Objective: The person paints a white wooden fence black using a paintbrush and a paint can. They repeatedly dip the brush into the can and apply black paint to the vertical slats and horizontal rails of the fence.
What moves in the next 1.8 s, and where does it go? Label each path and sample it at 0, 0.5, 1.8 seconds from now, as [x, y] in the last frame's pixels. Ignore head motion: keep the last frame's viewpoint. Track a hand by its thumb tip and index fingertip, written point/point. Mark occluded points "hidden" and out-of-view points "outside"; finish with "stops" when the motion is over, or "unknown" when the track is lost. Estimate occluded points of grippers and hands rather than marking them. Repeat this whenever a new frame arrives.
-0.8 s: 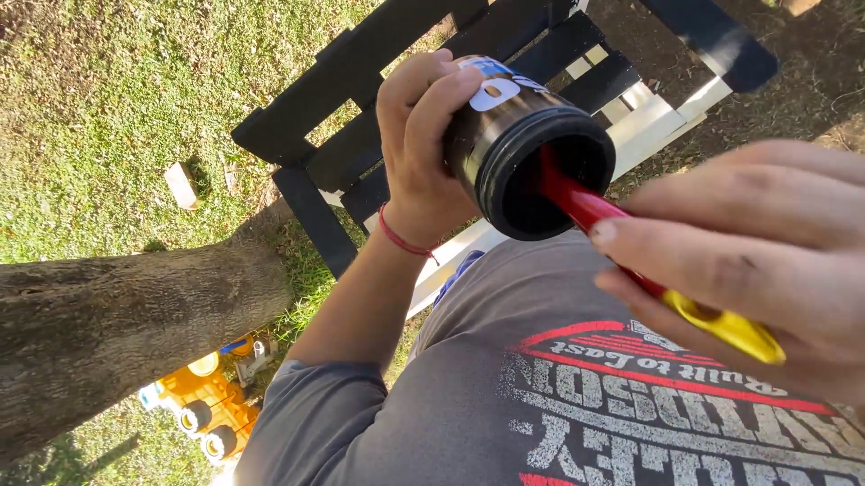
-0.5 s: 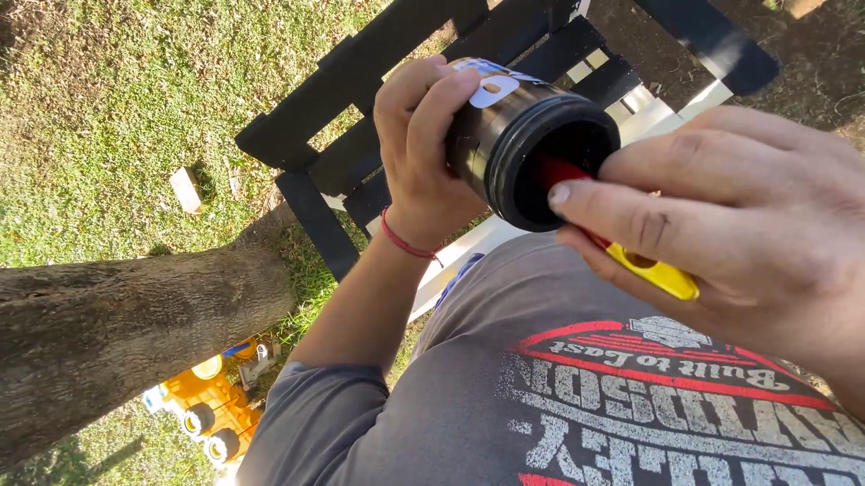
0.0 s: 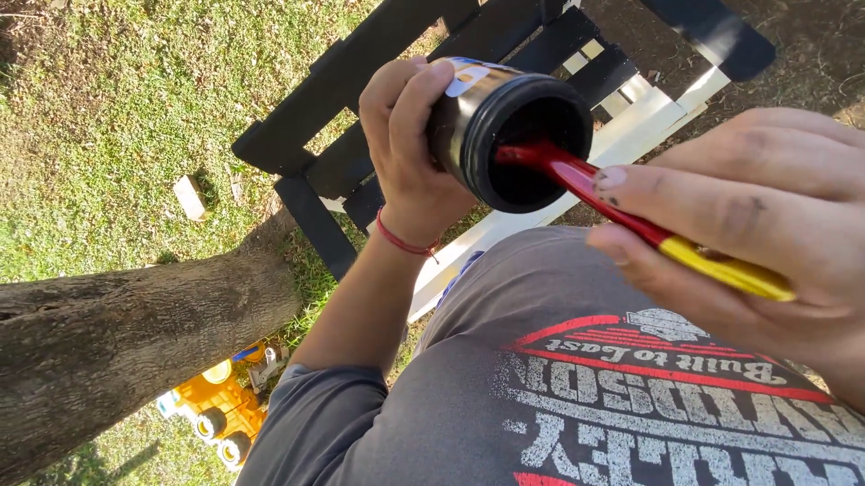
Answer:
black paint can: [507, 132] [563, 105] [393, 75]
paintbrush with red and yellow handle: [605, 196] [755, 81] outside
left hand: [495, 124]/[443, 78] [545, 98]/[500, 56] [442, 83]/[389, 56]
right hand: [599, 240]/[600, 171] outside/[841, 24] outside

